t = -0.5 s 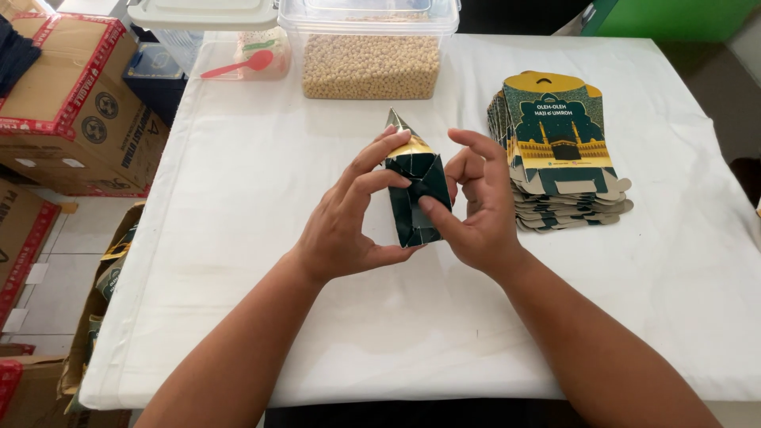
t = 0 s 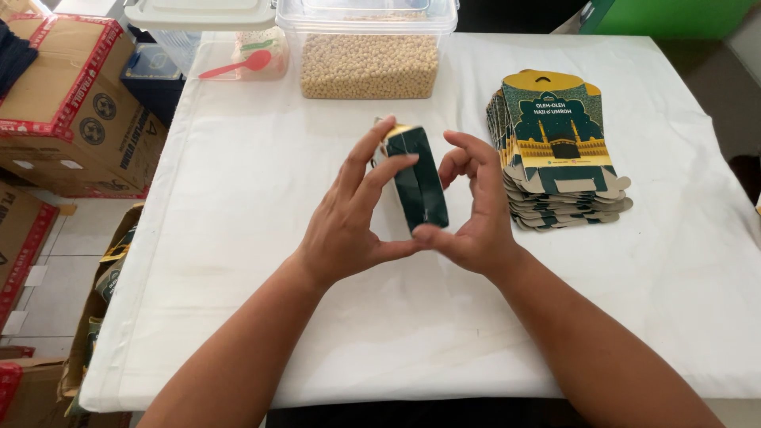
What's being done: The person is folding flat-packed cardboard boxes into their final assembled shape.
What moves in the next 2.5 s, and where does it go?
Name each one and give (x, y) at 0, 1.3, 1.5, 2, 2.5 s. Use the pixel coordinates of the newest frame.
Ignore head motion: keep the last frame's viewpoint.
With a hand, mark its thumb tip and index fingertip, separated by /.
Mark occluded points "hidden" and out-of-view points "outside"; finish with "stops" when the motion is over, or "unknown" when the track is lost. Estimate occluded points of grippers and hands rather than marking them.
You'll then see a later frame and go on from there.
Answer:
green and yellow cardboard gift box: (415, 178) (415, 177) (407, 166) (417, 127) (401, 175)
left hand: (435, 235)/(411, 161) (411, 213)/(398, 162) (394, 183)/(369, 139) (381, 166)/(324, 129) (410, 207)/(332, 111)
right hand: (416, 230)/(449, 137) (421, 214)/(442, 171) (423, 199)/(486, 131) (447, 167)/(490, 117) (434, 172)/(448, 126)

